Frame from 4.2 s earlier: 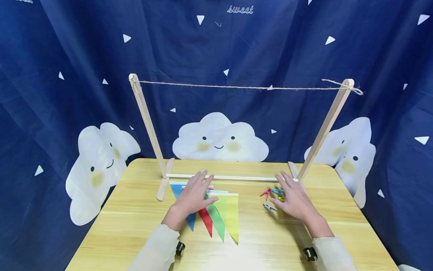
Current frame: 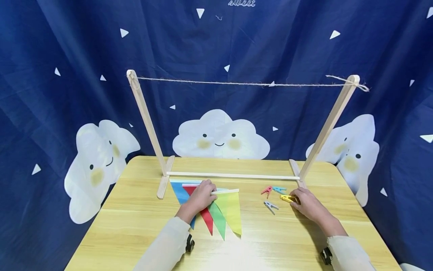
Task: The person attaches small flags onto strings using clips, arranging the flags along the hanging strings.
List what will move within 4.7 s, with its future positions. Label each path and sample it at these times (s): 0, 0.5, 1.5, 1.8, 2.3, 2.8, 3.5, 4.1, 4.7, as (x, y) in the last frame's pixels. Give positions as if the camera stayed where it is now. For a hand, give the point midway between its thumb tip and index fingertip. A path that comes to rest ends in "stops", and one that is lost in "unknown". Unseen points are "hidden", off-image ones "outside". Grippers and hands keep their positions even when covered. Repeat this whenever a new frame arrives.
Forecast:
yellow triangular flag: (231, 207) (231, 207) (230, 203) (230, 201) (230, 192) (237, 182) (247, 168) (257, 161) (266, 152)
yellow clothespin: (288, 198) (288, 196) (285, 193) (285, 192) (285, 187) (284, 180) (290, 166) (299, 156) (307, 141)
left hand: (215, 197) (219, 194) (219, 189) (218, 190) (220, 185) (230, 174) (240, 165) (249, 159) (252, 148)
right hand: (290, 201) (291, 199) (288, 197) (287, 194) (286, 189) (287, 183) (293, 167) (303, 157) (312, 142)

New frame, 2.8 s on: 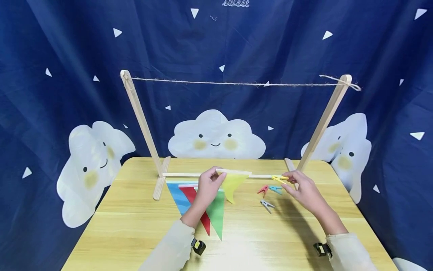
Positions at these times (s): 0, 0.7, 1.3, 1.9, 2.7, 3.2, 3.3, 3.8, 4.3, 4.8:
yellow triangular flag: (233, 182) (243, 168) (253, 160) (261, 152) (273, 138) (281, 126) (284, 125) (293, 113) (300, 105) (308, 104)
yellow clothespin: (280, 179) (285, 165) (293, 155) (301, 140) (313, 120) (326, 102) (328, 99) (332, 86) (335, 76) (337, 75)
left hand: (226, 174) (236, 165) (244, 158) (247, 148) (262, 132) (271, 117) (274, 114) (282, 102) (289, 96) (295, 91)
right hand: (283, 182) (289, 166) (298, 156) (306, 141) (318, 121) (330, 103) (334, 99) (341, 84) (345, 74) (348, 70)

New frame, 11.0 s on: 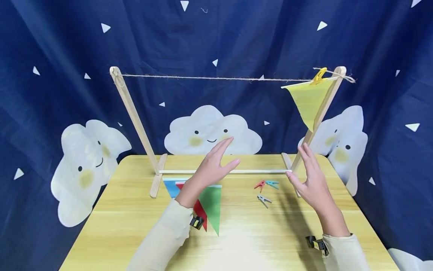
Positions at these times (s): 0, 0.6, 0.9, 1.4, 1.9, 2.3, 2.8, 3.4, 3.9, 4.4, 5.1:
right hand: (293, 160) (281, 174) (276, 180) (269, 190) (264, 195) (264, 201) (264, 204) stops

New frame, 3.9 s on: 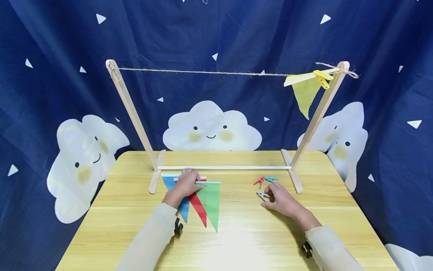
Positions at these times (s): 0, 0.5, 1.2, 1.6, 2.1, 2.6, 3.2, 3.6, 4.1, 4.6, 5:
green triangular flag: (210, 198) (210, 198) (209, 200) (209, 199) (211, 197) (211, 197) (217, 193) (221, 188) (226, 179) (231, 172) (234, 168)
gray-blue clothespin: (263, 196) (263, 195) (263, 196) (263, 196) (265, 194) (266, 191) (267, 185) (268, 179) (267, 173) (268, 165) (270, 156)
left hand: (199, 186) (200, 186) (199, 188) (198, 188) (201, 186) (202, 184) (208, 182) (212, 177) (217, 171) (223, 165) (225, 159)
right hand: (263, 200) (264, 200) (265, 201) (265, 200) (267, 198) (267, 195) (268, 188) (269, 182) (269, 175) (270, 167) (273, 158)

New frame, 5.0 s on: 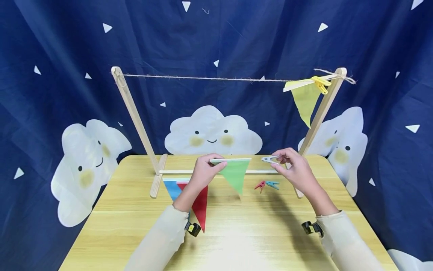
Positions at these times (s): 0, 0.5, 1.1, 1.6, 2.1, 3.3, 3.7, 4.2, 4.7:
green triangular flag: (235, 171) (237, 162) (239, 149) (243, 139) (247, 129) (259, 110) (262, 108) stops
gray-blue clothespin: (271, 160) (273, 152) (274, 143) (276, 129) (280, 109) (279, 71) (276, 73) (274, 74) (274, 76)
left hand: (226, 162) (228, 153) (228, 140) (232, 130) (236, 120) (248, 97) (251, 92) (251, 90) (252, 88)
right hand: (273, 161) (276, 154) (278, 144) (280, 129) (285, 109) (279, 68) (277, 70) stops

